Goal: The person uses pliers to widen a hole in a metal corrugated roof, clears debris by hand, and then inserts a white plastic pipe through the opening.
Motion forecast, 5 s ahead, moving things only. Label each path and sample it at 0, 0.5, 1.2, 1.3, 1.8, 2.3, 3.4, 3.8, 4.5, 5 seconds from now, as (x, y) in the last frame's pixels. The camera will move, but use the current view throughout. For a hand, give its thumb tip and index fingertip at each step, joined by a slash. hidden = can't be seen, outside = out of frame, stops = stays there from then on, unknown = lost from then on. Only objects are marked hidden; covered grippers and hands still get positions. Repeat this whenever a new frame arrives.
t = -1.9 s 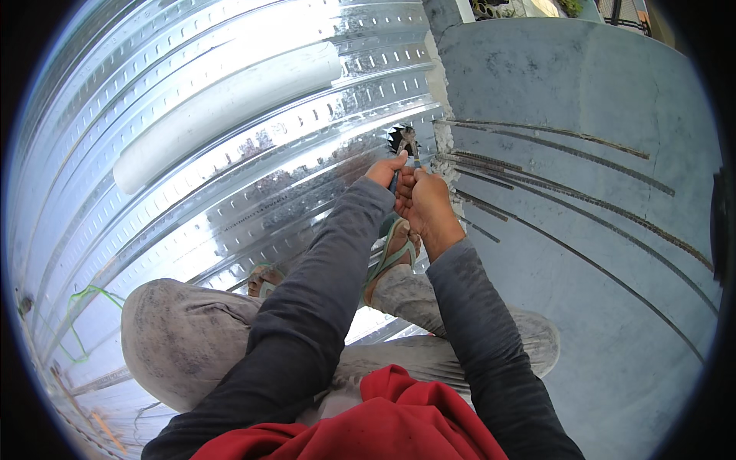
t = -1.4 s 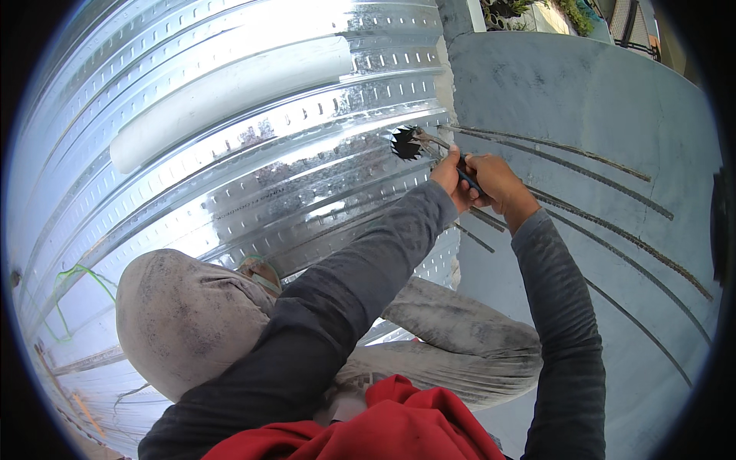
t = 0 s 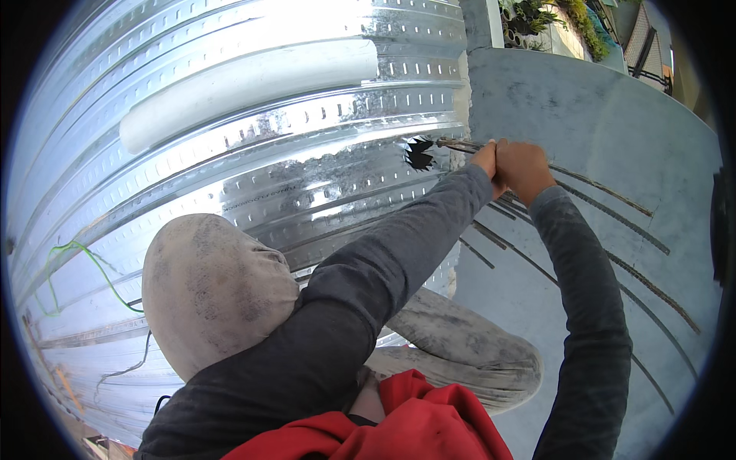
metal pliers with blue handles: (469, 148) (457, 196) (394, 173) (394, 168) (382, 161) (393, 161) (460, 174) (472, 177) (470, 169) (462, 166)
left hand: (492, 140)/(510, 149) (448, 188)/(457, 209) (377, 164)/(362, 166) (373, 163)/(359, 164) (350, 178)/(349, 172) (365, 161)/(356, 165) (478, 191)/(461, 190) (468, 183)/(475, 189) (458, 157)/(477, 163) (444, 156)/(468, 159)
right hand: (506, 168)/(507, 152) (475, 209)/(466, 209) (399, 172)/(391, 171) (396, 167)/(386, 166) (375, 162)/(367, 165) (397, 161)/(377, 168) (468, 181)/(471, 187) (487, 201)/(490, 200) (477, 190)/(475, 186) (464, 187)/(467, 185)

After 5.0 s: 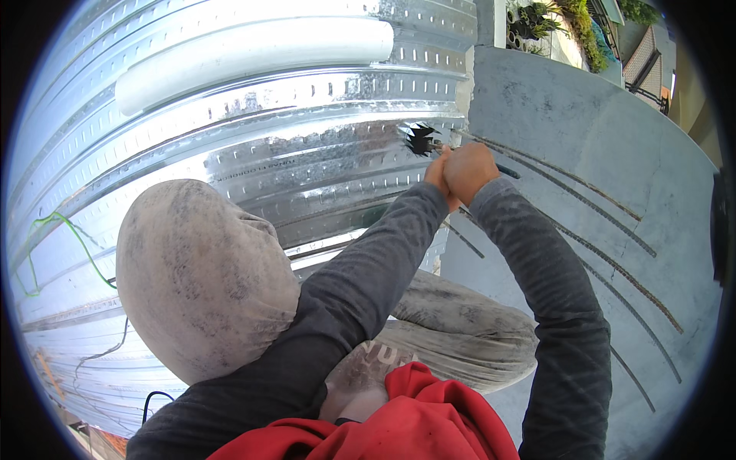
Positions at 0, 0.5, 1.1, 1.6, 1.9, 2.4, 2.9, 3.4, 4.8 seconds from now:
metal pliers with blue handles: (462, 156) (454, 152) (468, 163) (456, 156) (454, 166) (431, 169) (440, 172) (442, 163) (457, 164)
left hand: (445, 144)/(469, 150) (445, 142)/(470, 148) (482, 199)/(476, 173) (461, 152)/(480, 158) (441, 172)/(446, 183) (414, 171)/(425, 178) (435, 163)/(444, 166) (437, 159)/(449, 165) (458, 159)/(472, 167)
right hand: (462, 177)/(465, 175) (458, 170)/(463, 164) (487, 185)/(492, 176) (480, 185)/(479, 176) (463, 177)/(460, 185) (440, 174)/(440, 183) (445, 170)/(462, 171) (441, 181)/(452, 170) (474, 185)/(479, 172)

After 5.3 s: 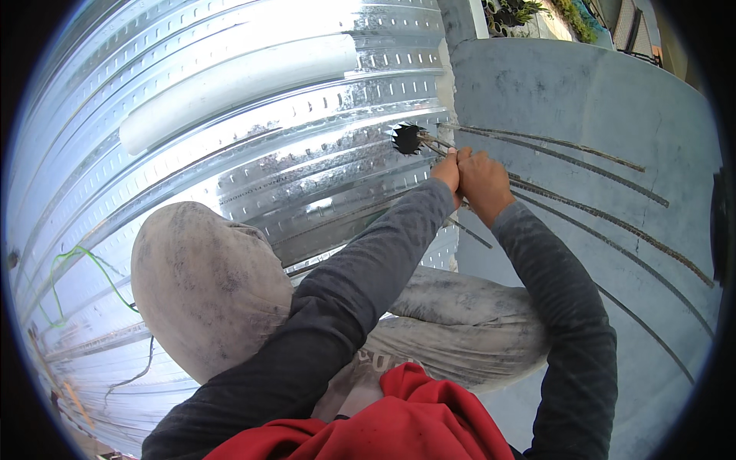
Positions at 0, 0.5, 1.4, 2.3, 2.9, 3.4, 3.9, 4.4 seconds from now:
metal pliers with blue handles: (445, 149) (442, 201) (363, 211) stops
left hand: (450, 148)/(466, 155) (433, 194)/(413, 208) (396, 122)/(387, 118) (400, 128)/(391, 115) (399, 122)/(387, 119) (401, 118)/(389, 99) (381, 133)/(372, 129) (382, 129)/(373, 124)
right hand: (470, 172)/(472, 163) (451, 224)/(456, 220) (413, 123)/(412, 119) (411, 123)/(414, 118) (416, 131)/(418, 133) (427, 142)/(428, 142) (407, 150)/(402, 161) (406, 152)/(402, 160)

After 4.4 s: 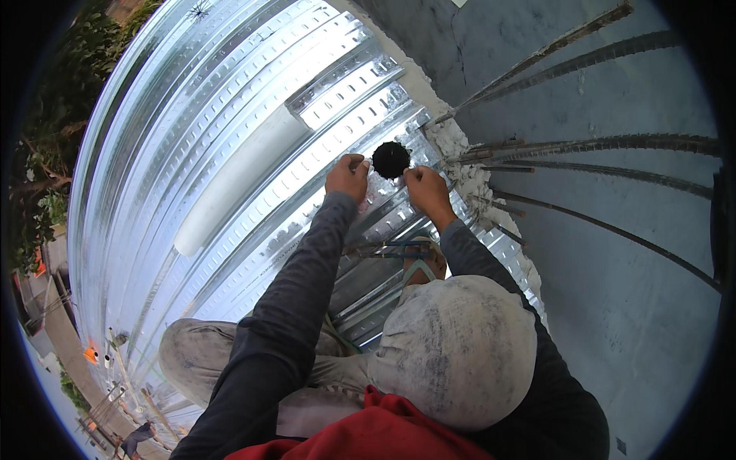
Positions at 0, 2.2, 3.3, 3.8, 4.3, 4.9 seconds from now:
white plastic pipe: (236, 175) (444, 196) (482, 232) (472, 242) (471, 255) (267, 159)
left hand: (367, 162)/(360, 160) (511, 200)/(498, 114) (495, 241)/(509, 204) (480, 269)/(493, 236) (416, 188)/(435, 194) (314, 117)/(285, 89)
right hand: (404, 172)/(412, 178) (657, 222)/(645, 145) (626, 379)/(611, 289) (552, 369)/(579, 311) (558, 401)/(581, 336) (382, 224)/(415, 227)

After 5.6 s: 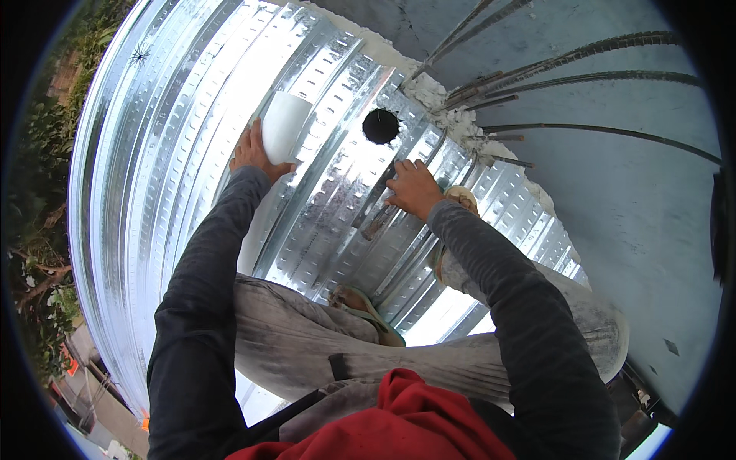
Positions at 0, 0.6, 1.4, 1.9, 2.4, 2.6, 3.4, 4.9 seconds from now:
metal pliers with blue handles: (385, 207) (401, 213) (429, 199) (414, 120) (420, 136) (414, 134) (418, 138) (396, 163)
white plastic pipe: (265, 184) (254, 170) stops
left hand: (289, 164)/(250, 118) (289, 176)/(254, 131) (286, 162)/(251, 134) (282, 155)/(255, 121) (282, 155)/(255, 122) unknown
right hand: (393, 197)/(396, 189) (403, 233)/(396, 219) (447, 193)/(444, 190) (437, 120)/(415, 107) (448, 136)/(419, 124) (448, 137)/(420, 123) (454, 145)/(422, 122) (399, 180)/(411, 155)

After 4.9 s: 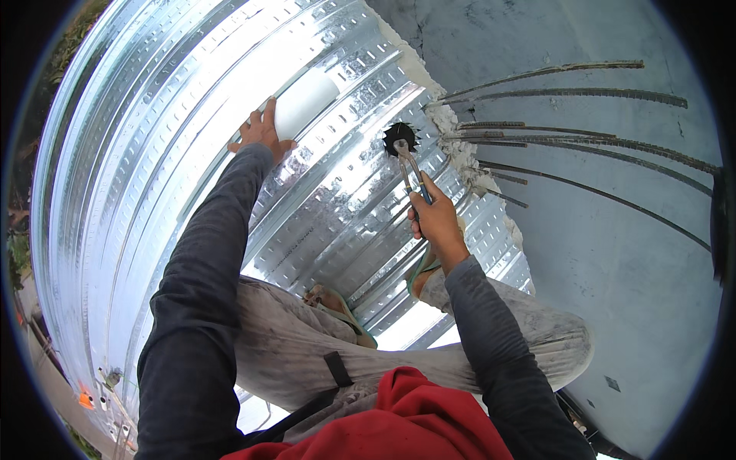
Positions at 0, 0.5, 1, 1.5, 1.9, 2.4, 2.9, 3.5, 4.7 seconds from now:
metal pliers with blue handles: (414, 179) (401, 173) (386, 168) (375, 157) (421, 143) (424, 132) (422, 119) (427, 121) (441, 151)
left hand: (295, 146)/(274, 101) (292, 146)/(272, 101) (289, 145)/(269, 100) (287, 145)/(268, 99) (289, 147)/(276, 99) (242, 193)/(228, 155) (243, 190)/(228, 151) (241, 185)/(229, 147) (237, 185)/(226, 146)
right hand: (411, 195)/(423, 174) (388, 183)/(383, 188) (377, 169)/(368, 176) (372, 155)/(362, 165) (441, 151)/(454, 134) (442, 131)/(451, 107) (438, 123)/(448, 97) (439, 131)/(459, 109) (443, 145)/(464, 178)

